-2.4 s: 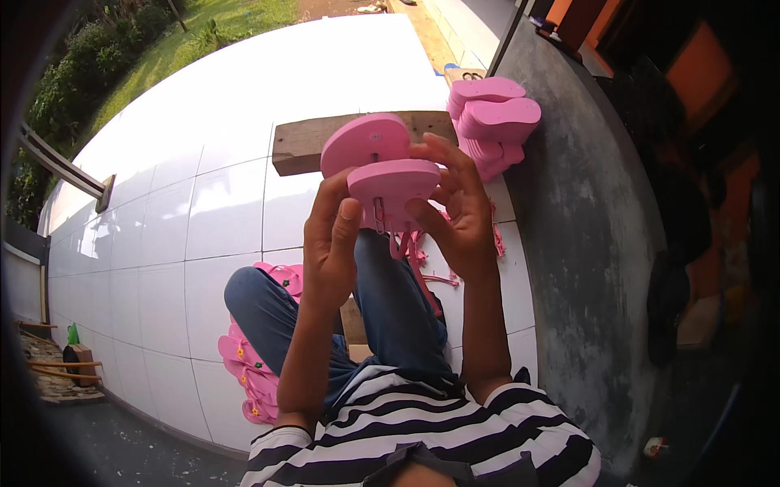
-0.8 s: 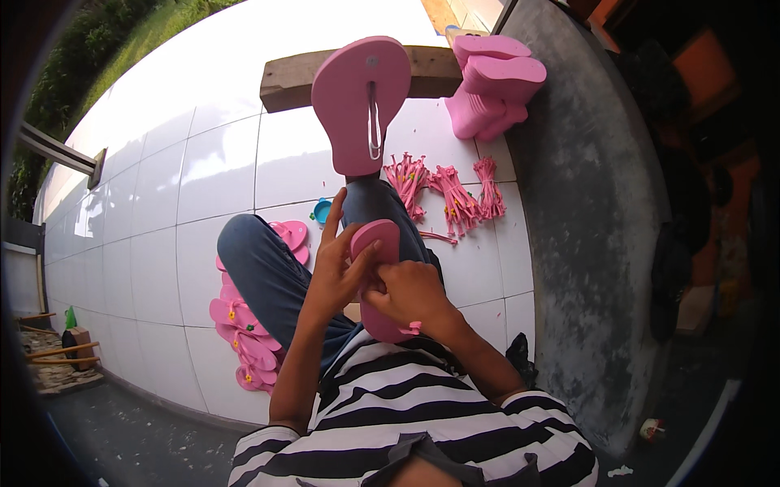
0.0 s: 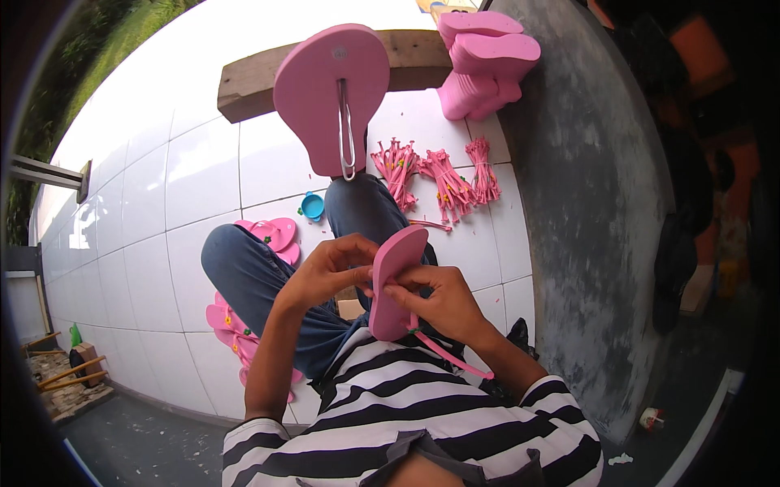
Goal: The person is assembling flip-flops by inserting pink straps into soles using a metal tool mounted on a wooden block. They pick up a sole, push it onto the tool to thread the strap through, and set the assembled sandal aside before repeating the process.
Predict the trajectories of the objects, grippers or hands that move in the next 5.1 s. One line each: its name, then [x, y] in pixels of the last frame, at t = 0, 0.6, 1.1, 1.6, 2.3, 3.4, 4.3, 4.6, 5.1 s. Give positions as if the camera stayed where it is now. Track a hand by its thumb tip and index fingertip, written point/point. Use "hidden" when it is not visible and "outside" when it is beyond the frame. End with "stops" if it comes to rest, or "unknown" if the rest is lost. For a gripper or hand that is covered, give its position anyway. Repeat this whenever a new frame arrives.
pink flip-flop with green flower: [394, 282] [331, 219] [335, 221] [331, 166] [324, 117] [324, 117] [321, 120] [325, 118] [316, 155]
left hand: [371, 268]/[383, 257] [289, 196]/[309, 146] [365, 235]/[308, 207] [367, 185]/[296, 136] [366, 279]/[376, 270] [277, 152]/[240, 119] [303, 92]/[279, 74] [318, 92]/[299, 74] [302, 135]/[292, 123]
right hand: [389, 292]/[387, 288] [343, 282]/[355, 269] [371, 215]/[376, 186] [370, 204]/[382, 180] [375, 286]/[372, 285] [381, 167]/[365, 165] [369, 164]/[356, 162] [372, 153]/[358, 152] [343, 135]/[324, 118]

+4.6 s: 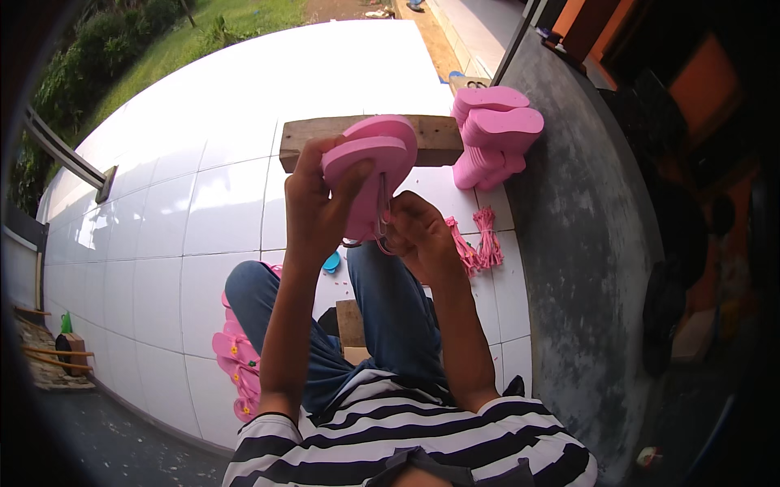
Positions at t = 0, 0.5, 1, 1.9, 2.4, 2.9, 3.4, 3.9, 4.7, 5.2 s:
pink flip-flop with green flower: [363, 183] [356, 210] [373, 349] [407, 317] [489, 318] stops
pink flip-flop sole: [390, 129] [390, 129] [390, 129] [390, 129] [390, 129] [390, 129] [390, 129] [369, 167] [371, 163] [372, 194]
pink strap with yellow flower: hidden hidden hidden hidden hidden hidden [520, 280] [420, 236] [414, 250] [402, 223]
left hand: [362, 162]/[348, 145] [349, 193]/[340, 183] [349, 314]/[342, 301] [329, 288]/[332, 272] [333, 287]/[336, 282] [375, 298]/[375, 294] [385, 304]/[387, 300] [347, 147]/[338, 122] [376, 142]/[366, 126] [374, 188]/[371, 165]
right hand: [397, 214]/[386, 213] [379, 198]/[363, 182] [376, 349]/[389, 303] [445, 331]/[439, 330] [490, 341]/[492, 343] [427, 284]/[430, 272] [511, 278]/[515, 270] [426, 241]/[424, 218] [396, 229]/[394, 217] [410, 215]/[422, 181]

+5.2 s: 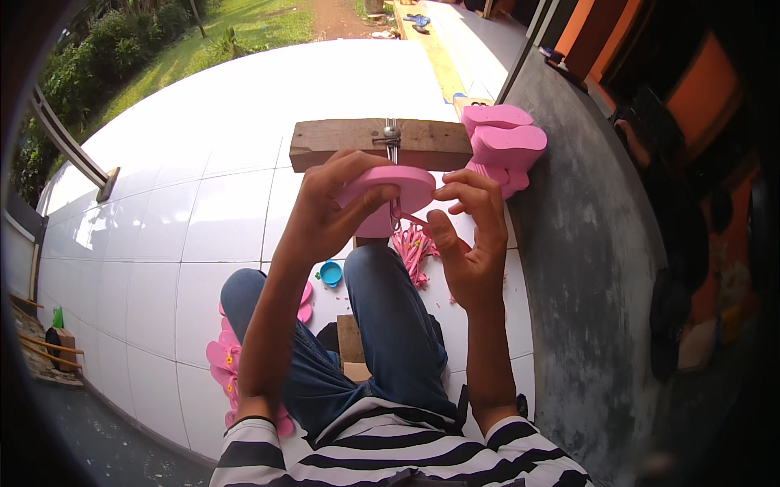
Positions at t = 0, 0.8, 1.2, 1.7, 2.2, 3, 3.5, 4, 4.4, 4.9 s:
pink flip-flop sole: [384, 197] [415, 363] [391, 304] [401, 297] [407, 272] [412, 165] [406, 169] stops
pink strap with yellow flower: [417, 222] [408, 346] [390, 332] [375, 320] [382, 303] [396, 271] [379, 262] [396, 281] [384, 259] [394, 277]
left hand: [388, 187]/[386, 165] [410, 318]/[395, 297] [395, 312]/[387, 284] [345, 319]/[324, 302] [388, 288]/[379, 267] [385, 166]/[374, 168] [373, 278]/[368, 268] [374, 326]/[374, 319] [335, 283]/[329, 275] [387, 281]/[391, 286]
right hand: [426, 214]/[437, 180] [391, 364]/[415, 328] [403, 330]/[409, 320] [425, 294]/[399, 281] [404, 287]/[422, 261] [406, 191]/[444, 162] [385, 273]/[398, 261] [402, 310]/[401, 304] [424, 288]/[423, 271] [408, 286]/[400, 272]

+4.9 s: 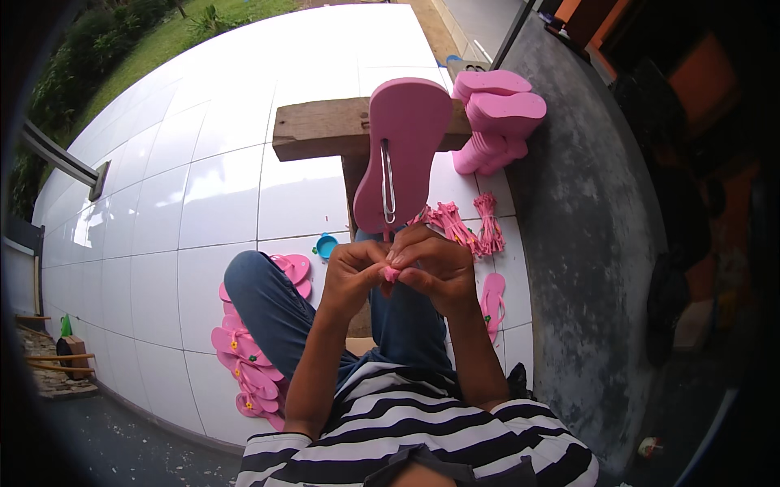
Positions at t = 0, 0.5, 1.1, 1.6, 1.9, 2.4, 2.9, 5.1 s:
pink flip-flop sole: [399, 153] [399, 153] [408, 182] [412, 183] [406, 215] [387, 309] [370, 286] [367, 205]
pink strap with yellow flower: [390, 265] [395, 250] [396, 244] [385, 279] [384, 326] [392, 368] [401, 404] [380, 295]
left hand: [383, 269]/[388, 272] [368, 118]/[356, 99] [398, 189]/[388, 171] [417, 163]/[426, 154] [419, 191]/[426, 186] [376, 279]/[374, 279] [352, 262]/[348, 247] [379, 218]/[344, 198]
right hand: [404, 275]/[396, 261] [397, 226]/[406, 217] [400, 228]/[406, 207] [396, 179]/[392, 142] [393, 206]/[397, 175] [383, 308]/[413, 282] [375, 339]/[384, 334] [403, 237]/[415, 221]

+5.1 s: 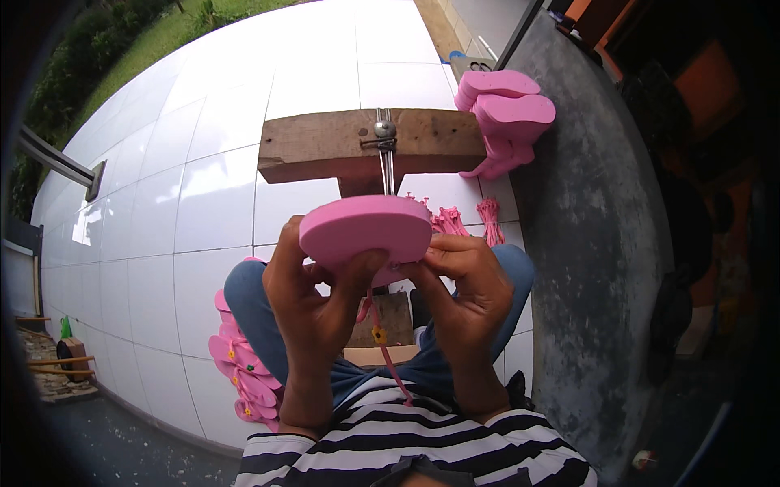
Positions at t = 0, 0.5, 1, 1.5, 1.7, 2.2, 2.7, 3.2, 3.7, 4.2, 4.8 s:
pink flip-flop sole: [366, 237] [365, 172] [365, 172] [365, 172] [365, 172] [366, 174] [371, 207] [370, 259] [372, 256] [393, 363] [347, 286]
pink strap with yellow flower: [379, 337] [372, 270] [389, 292] [403, 296] [397, 283] [369, 255] [396, 305] [390, 361] [400, 411] [408, 448] [346, 270]
left hand: [379, 255]/[340, 230] [352, 262]/[352, 252] [402, 315]/[406, 303] [356, 267]/[339, 244] [324, 173]/[292, 130] [364, 152]/[352, 127] [363, 193]/[358, 177] [350, 239]/[348, 239] [367, 256]/[346, 247] [392, 343]/[381, 327] [295, 330]/[299, 307]
right hand: [405, 270]/[419, 254] [371, 264]/[392, 243] [439, 289]/[434, 291] [436, 258]/[404, 273] [417, 253]/[391, 276] [403, 211]/[392, 241] [417, 200]/[395, 157] [400, 246]/[379, 222] [405, 253]/[383, 225] [399, 370]/[421, 319] [519, 293]/[537, 284]

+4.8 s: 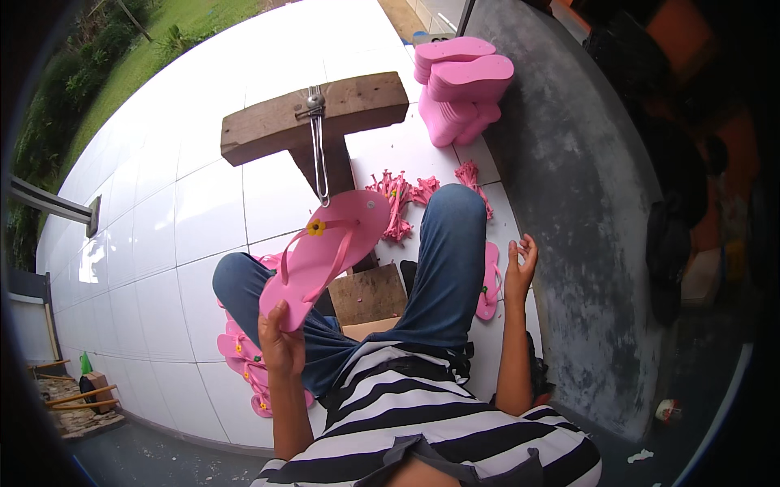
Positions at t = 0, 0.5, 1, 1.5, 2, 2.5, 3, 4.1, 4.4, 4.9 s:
pink flip-flop with green flower: [489, 281] [491, 281] [494, 240] [327, 284] [299, 271] [245, 247] [248, 254] stops
pink flip-flop sole: [324, 256] [352, 282] [314, 268] [305, 233] [281, 254] [227, 252] [231, 260] stops
pink strap with yellow flower: [317, 237] [347, 266] [303, 248] [298, 229] [287, 252] [233, 247] [237, 253] stops
left hand: [281, 302]/[285, 283] [366, 330]/[360, 295] [310, 294]/[331, 281] [299, 280]/[323, 264] [319, 294]/[324, 286] [264, 253]/[257, 263] [272, 258]/[266, 265] outside/[258, 468] [193, 364]/[199, 369] [294, 286]/[297, 281]
right hand: [504, 248]/[523, 237] [473, 310]/[503, 298] [484, 293]/[516, 275] [367, 339]/[382, 281] [327, 309]/[342, 260] [344, 286]/[349, 264] [349, 279]/[349, 270] [447, 73]/[450, 74] [425, 56]/[433, 34] [424, 65]/[429, 49]

